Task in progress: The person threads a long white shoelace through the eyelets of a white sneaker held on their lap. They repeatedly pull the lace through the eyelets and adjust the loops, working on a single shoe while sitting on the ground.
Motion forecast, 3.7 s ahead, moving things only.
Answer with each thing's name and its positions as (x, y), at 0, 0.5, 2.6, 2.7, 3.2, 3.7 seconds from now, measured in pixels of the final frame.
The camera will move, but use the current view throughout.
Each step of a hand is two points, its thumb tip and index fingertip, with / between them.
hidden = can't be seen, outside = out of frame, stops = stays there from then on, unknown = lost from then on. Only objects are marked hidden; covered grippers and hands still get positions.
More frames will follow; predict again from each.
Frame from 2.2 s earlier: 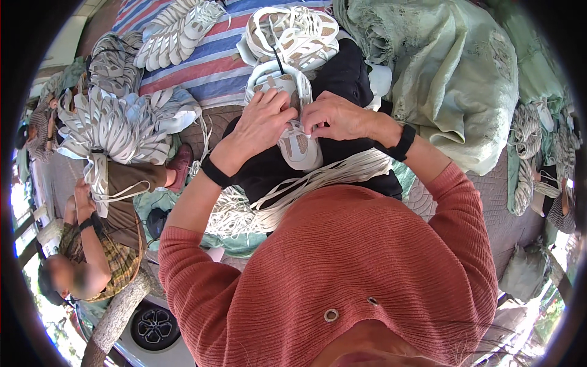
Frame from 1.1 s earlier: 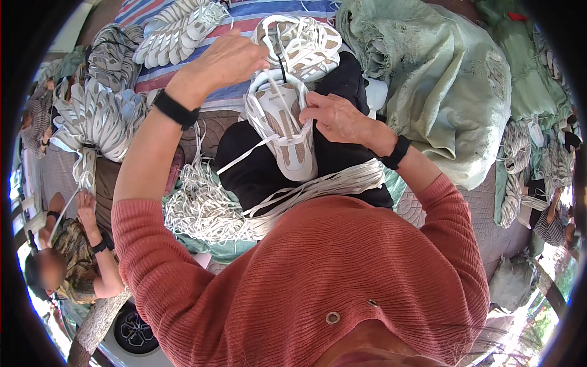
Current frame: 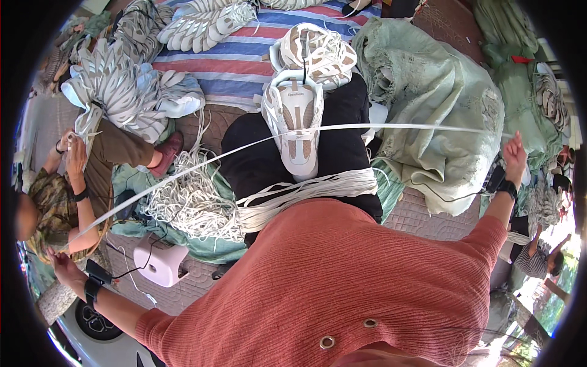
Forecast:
left hand: (49, 257)/(47, 249) (249, 134)/(253, 130) (283, 133)/(286, 122) (284, 133)/(288, 121) (302, 126)/(303, 120) (170, 114)/(167, 130)
right hand: (515, 130)/(513, 125) (449, 106)/(444, 100) (524, 108)/(519, 98) (530, 113)/(525, 103) (398, 92)/(393, 90) (323, 130)/(322, 131)

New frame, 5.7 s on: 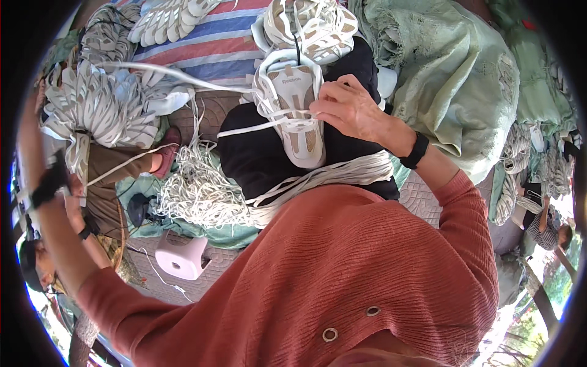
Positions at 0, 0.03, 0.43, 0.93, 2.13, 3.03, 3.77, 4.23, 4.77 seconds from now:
long white shoelace: (294, 119) (296, 119) (295, 124) (307, 121) (287, 123) (299, 133) (300, 116) (297, 119) (292, 119)
left hand: (69, 78)/(68, 71) (69, 78)/(68, 71) (301, 163)/(315, 151) (292, 126)/(300, 114) (211, 75)/(218, 106) (45, 228)/(45, 219) (272, 114)/(270, 113) (274, 120)/(273, 119) (274, 115)/(274, 121)
right hand: (322, 117)/(318, 110) (322, 120)/(318, 114) (311, 128)/(314, 125) (325, 111)/(327, 112) (291, 126)/(283, 111) (506, 120)/(503, 118) (344, 72)/(334, 63) (289, 101)/(282, 102) (288, 112)/(281, 107)

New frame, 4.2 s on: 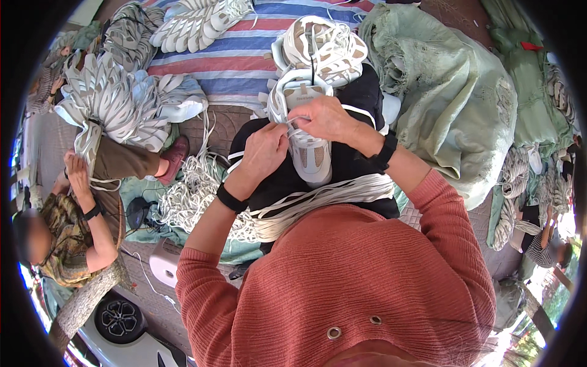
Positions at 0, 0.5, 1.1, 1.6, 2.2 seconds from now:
long white shoelace: (305, 137) (300, 137) (310, 134) (304, 132) (299, 126)
left hand: (283, 136)/(283, 136) (283, 132)/(283, 138) (279, 132)/(279, 125) (306, 126)/(308, 115) (202, 139)/(199, 151)
right hand: (299, 119)/(292, 119) (297, 130)/(291, 125) (419, 36)/(409, 33) (530, 89)/(525, 82) (350, 107)/(339, 91)

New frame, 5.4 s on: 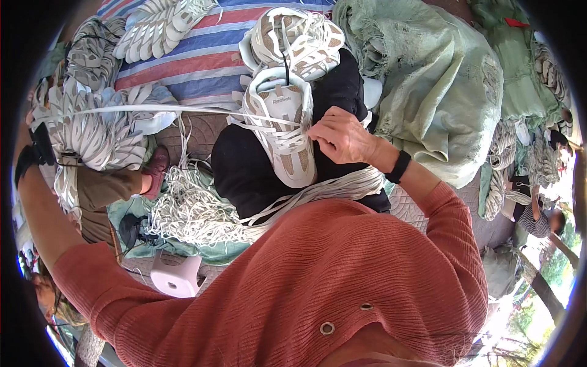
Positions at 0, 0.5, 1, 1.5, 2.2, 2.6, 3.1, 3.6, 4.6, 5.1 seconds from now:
white and beige sneaker upper: (284, 127) (283, 127) (303, 166) (293, 142) (281, 133) (280, 130) (281, 124) (283, 129) (275, 123) (269, 123)
long white shoelace: (288, 137) (263, 107) (309, 171) (291, 126) (283, 135) (268, 130) (281, 128) (293, 134) (288, 133) (290, 137)
right hand: (318, 136)/(314, 134) (269, 134)/(258, 121) (513, 179)/(511, 187) (471, 105)/(467, 99) (277, 114)/(265, 111) (258, 131)/(257, 122) (260, 128)/(257, 119) (438, 15)/(430, 12) (310, 107)/(313, 106) (480, 120)/(474, 111)

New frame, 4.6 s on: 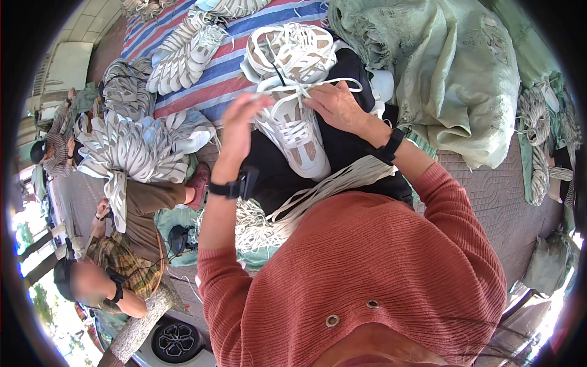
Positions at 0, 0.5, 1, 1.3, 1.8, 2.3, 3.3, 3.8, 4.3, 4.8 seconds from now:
left hand: (255, 105)/(260, 104) (199, 199)/(199, 209) (292, 118)/(289, 115) (293, 123)/(291, 117) (297, 124)/(297, 114) (296, 119)/(296, 114) (171, 61)/(172, 55) (274, 133)/(263, 127) (164, 200)/(171, 190) (144, 291)/(142, 283)
right hand: (310, 105)/(314, 104) (487, 81)/(479, 73) (328, 107)/(326, 108) (315, 119)/(315, 121) (314, 126)/(316, 127) (310, 115)/(302, 92) (230, 97)/(217, 78) (518, 82)/(510, 75) (483, 107)/(481, 102) (442, 65)/(435, 61)

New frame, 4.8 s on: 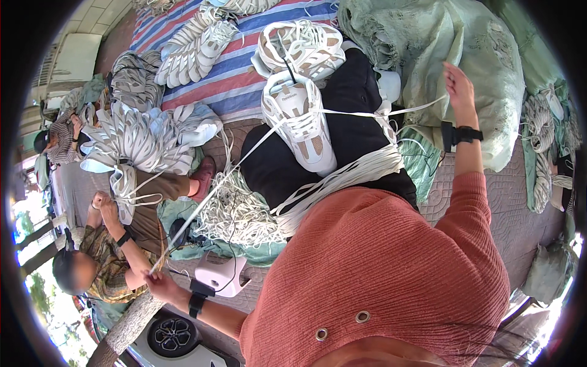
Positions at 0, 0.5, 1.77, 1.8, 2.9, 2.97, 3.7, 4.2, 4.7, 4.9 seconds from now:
left hand: (144, 278)/(143, 271) (292, 113)/(293, 110) (298, 116)/(293, 112) (297, 117)/(293, 110) (296, 115)/(296, 113) (297, 114)/(296, 112) (281, 109)/(281, 113) (290, 119)/(286, 118) (290, 115)/(290, 111) (292, 112)/(291, 109)
right hand: (450, 67)/(444, 62) (309, 97)/(305, 94) (307, 94)/(305, 92) (307, 93)/(305, 92) (312, 112)/(312, 106) (311, 112)/(311, 106) (498, 75)/(494, 65) (313, 93)/(308, 91) (306, 109)/(299, 102) (308, 106)/(298, 100)

